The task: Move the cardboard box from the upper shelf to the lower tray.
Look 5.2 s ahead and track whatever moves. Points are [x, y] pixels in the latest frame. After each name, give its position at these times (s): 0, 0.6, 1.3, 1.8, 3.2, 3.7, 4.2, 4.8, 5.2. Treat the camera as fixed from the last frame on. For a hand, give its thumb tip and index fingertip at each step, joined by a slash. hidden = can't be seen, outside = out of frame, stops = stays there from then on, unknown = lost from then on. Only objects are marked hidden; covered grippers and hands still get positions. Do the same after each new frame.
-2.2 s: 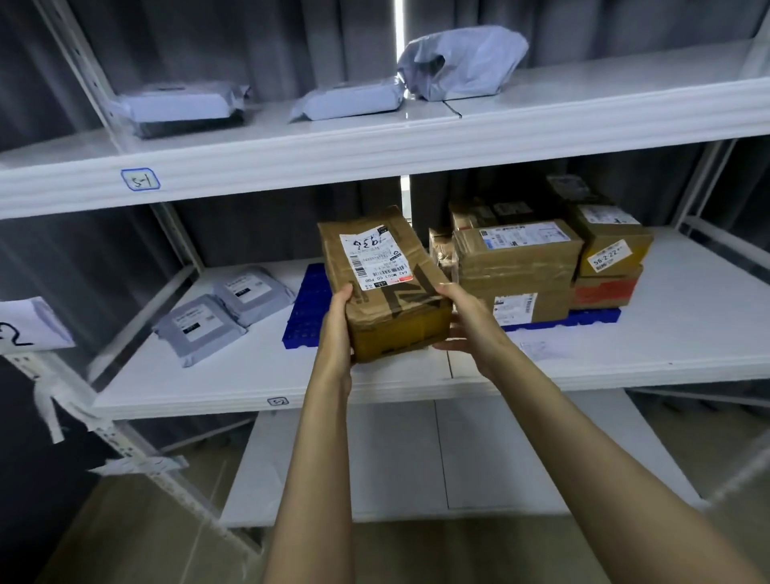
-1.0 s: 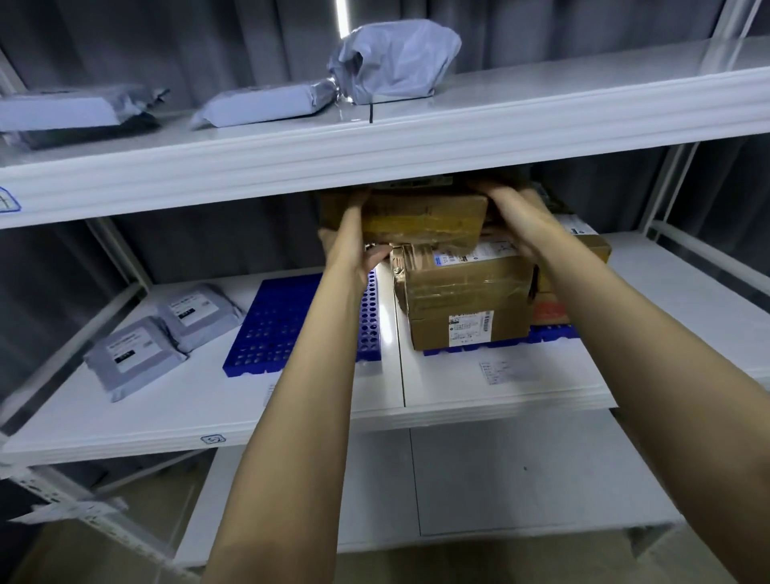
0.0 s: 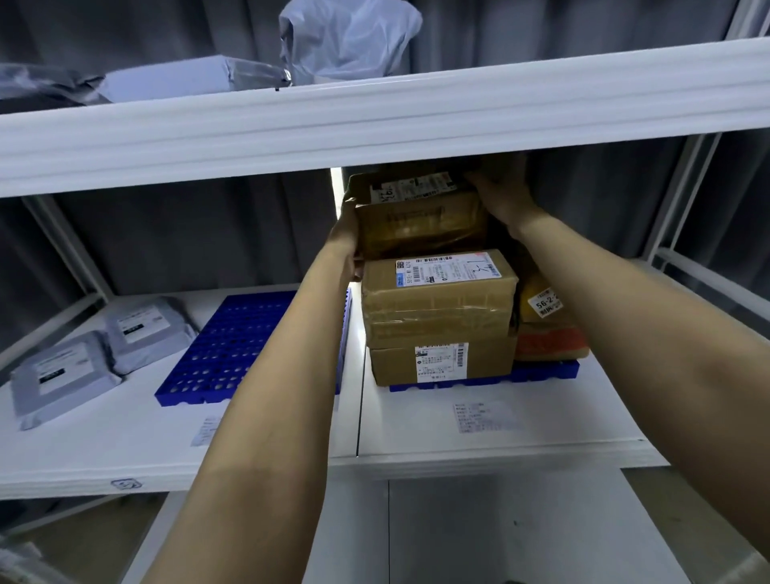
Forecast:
left hand: [356, 199]/[383, 223] [362, 189]/[391, 210] [372, 190]/[391, 215] [367, 196]/[386, 223] [376, 269]/[382, 296] [379, 262]/[395, 282] [414, 317]/[371, 284] [400, 308]/[369, 280] [405, 316]/[366, 280]
right hand: [465, 170]/[471, 173] [482, 164]/[485, 176] [524, 173]/[525, 192] [531, 205]/[534, 213] [540, 237]/[577, 250] [535, 238]/[568, 249] [496, 272]/[506, 257] [476, 260]/[489, 247] [478, 280]/[482, 269]

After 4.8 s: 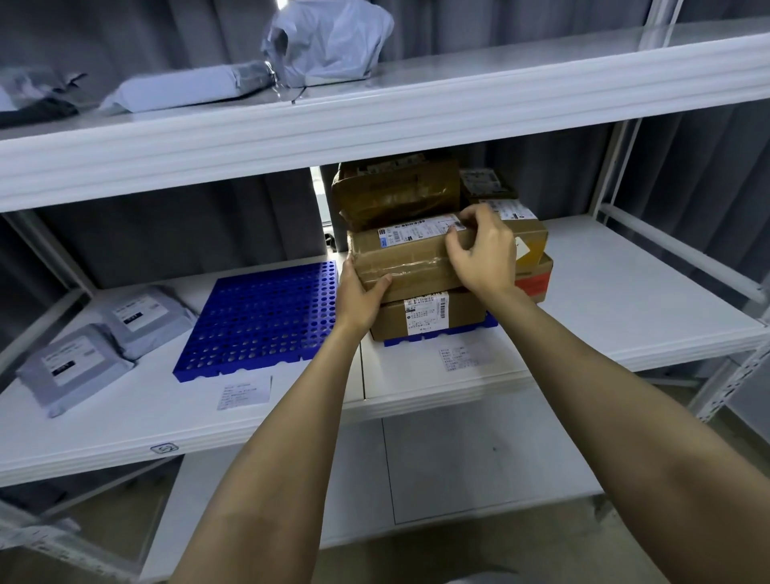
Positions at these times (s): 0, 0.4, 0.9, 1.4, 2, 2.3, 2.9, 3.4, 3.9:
left hand: [391, 273]/[361, 252] [396, 280]/[358, 251] [375, 280]/[337, 259] [449, 268]/[433, 220] [521, 254]/[499, 208] [525, 248]/[508, 213] [528, 242]/[499, 213] [537, 243]/[498, 217] [527, 236]/[488, 211]
right hand: [452, 227]/[462, 215] [454, 244]/[456, 234] [463, 254]/[464, 242] [504, 253]/[534, 225] [559, 218]/[542, 231] [554, 222]/[539, 235] [552, 224]/[547, 247] [547, 211]/[536, 229] [524, 170]/[507, 191]

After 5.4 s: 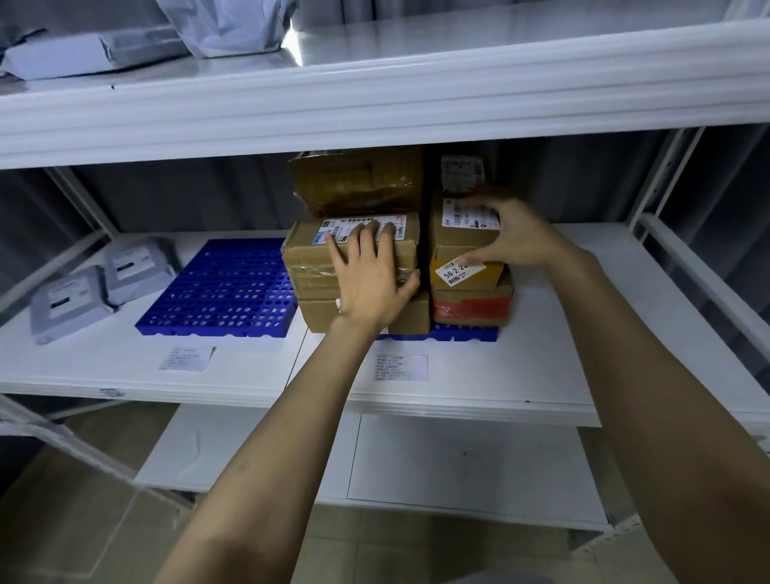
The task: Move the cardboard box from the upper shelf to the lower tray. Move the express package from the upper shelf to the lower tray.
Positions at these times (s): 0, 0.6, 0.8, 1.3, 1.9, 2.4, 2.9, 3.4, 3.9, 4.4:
left hand: [414, 268]/[383, 230] [312, 206]/[265, 191] [311, 202]/[274, 195] [322, 200]/[312, 176] [302, 223]/[287, 224] [297, 235]/[308, 251] [205, 275]/[220, 295] [38, 322]/[53, 314] outside outside
right hand: [457, 264]/[457, 205] [391, 222]/[398, 173] [383, 207]/[392, 156] [382, 182]/[389, 144] [362, 205]/[375, 167] [343, 268]/[349, 236] [234, 306]/[235, 273] [69, 357]/[65, 327] outside outside

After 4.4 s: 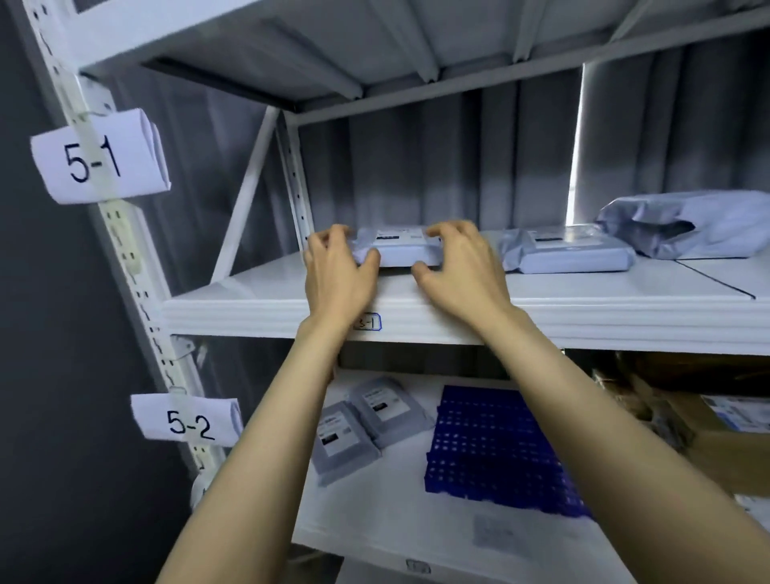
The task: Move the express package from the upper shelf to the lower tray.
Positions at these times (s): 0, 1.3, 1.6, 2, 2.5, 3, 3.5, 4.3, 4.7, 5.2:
gray mailer with 231 label: [398, 246] [392, 247] [440, 338] [497, 462] [505, 485] [511, 466] [533, 426] [536, 421] [544, 423] [544, 423]
left hand: [370, 250]/[350, 232] [326, 279]/[327, 269] [333, 384]/[334, 373] [383, 483]/[390, 469] [415, 494]/[416, 481] [453, 462]/[453, 452] [505, 429]/[501, 420] [496, 436]/[482, 422] [394, 451]/[389, 445] [324, 461]/[310, 468]
right hand: [419, 261]/[428, 230] [417, 258]/[424, 251] [451, 382]/[483, 385] [518, 525]/[548, 530] [491, 520]/[504, 509] [499, 480]/[516, 477] [560, 426]/[566, 426] [527, 430]/[546, 412] [452, 450]/[458, 430] [359, 453]/[369, 435]

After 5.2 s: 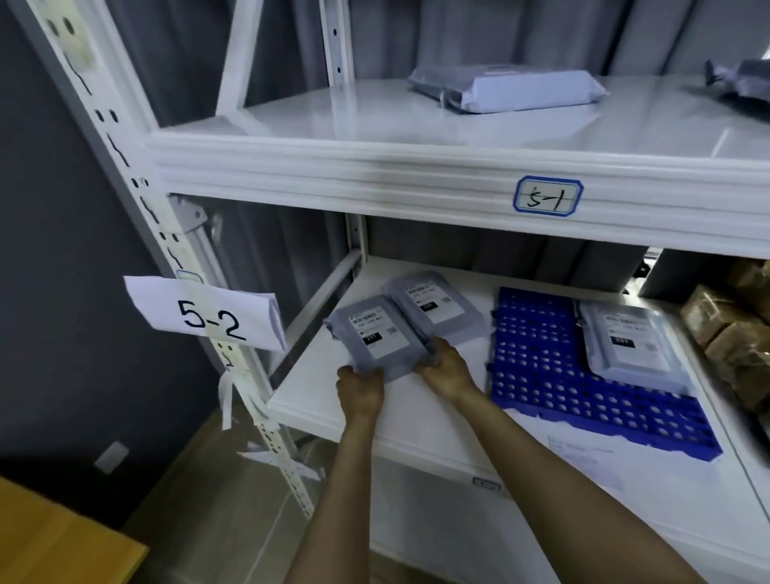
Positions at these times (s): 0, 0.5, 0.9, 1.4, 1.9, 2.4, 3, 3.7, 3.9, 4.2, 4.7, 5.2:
gray mailer with 231 label: [377, 336] [369, 341] [375, 337] [466, 328] [600, 335] [616, 314] [596, 305] [565, 363] stops
gray mailer with 231 label: [434, 305] [434, 305] [434, 305] [434, 305] [434, 305] [434, 305] [434, 305] [434, 304] [436, 301] [454, 315] [567, 307] [627, 316]
left hand: [376, 368]/[356, 373] [375, 364]/[372, 373] [381, 368]/[378, 369] [463, 370]/[445, 352] [546, 388]/[537, 354] [565, 372]/[541, 332] [520, 338]/[514, 330] [422, 340]/[412, 340] [418, 333]/[424, 334] [420, 323]/[427, 326] [521, 318]/[529, 323] [569, 313]/[560, 299]
right hand: [419, 364]/[427, 342] [400, 366]/[421, 347] [416, 372]/[432, 361] [493, 374]/[507, 363] [544, 357]/[542, 347] [586, 328]/[585, 327] [562, 340]/[561, 343] [503, 345]/[503, 326] [501, 357]/[500, 338] [508, 342]/[510, 329] [618, 325]/[603, 322] [608, 337]/[642, 348]

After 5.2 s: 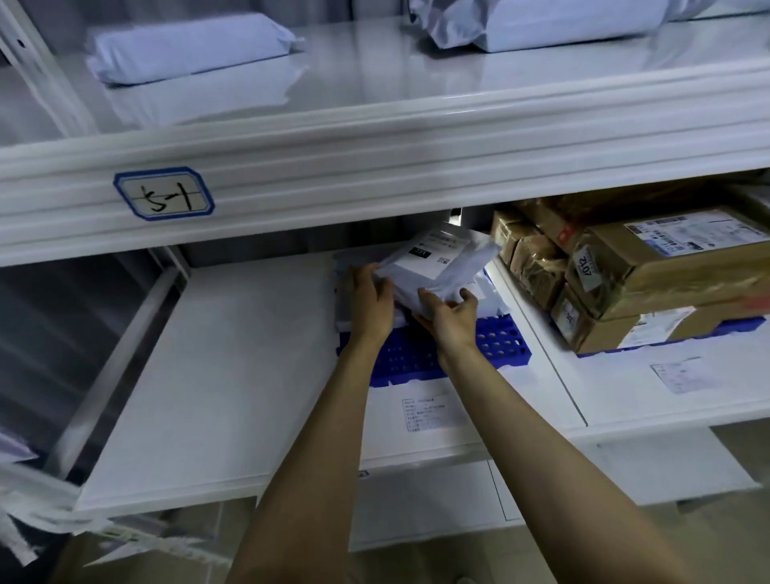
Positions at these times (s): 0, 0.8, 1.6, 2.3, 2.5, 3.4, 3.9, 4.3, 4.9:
gray mailer with 231 label: [436, 263] [393, 275] [395, 283] stops
thick gray mailer with crumpled end: [541, 20] [541, 20] [541, 20] [525, 2] [499, 11] [471, 5] outside [441, 13] [445, 50]
left hand: [383, 277]/[376, 265] [368, 301]/[352, 278] [376, 242]/[399, 130] [403, 12]/outside [404, 25]/outside [436, 21]/outside [415, 36]/outside [415, 45]/outside outside
right hand: [420, 290]/[455, 287] [399, 307]/[398, 304] [624, 158]/[622, 115] [685, 14]/outside [618, 20]/outside [551, 2]/[549, 18] outside outside outside/[525, 9]

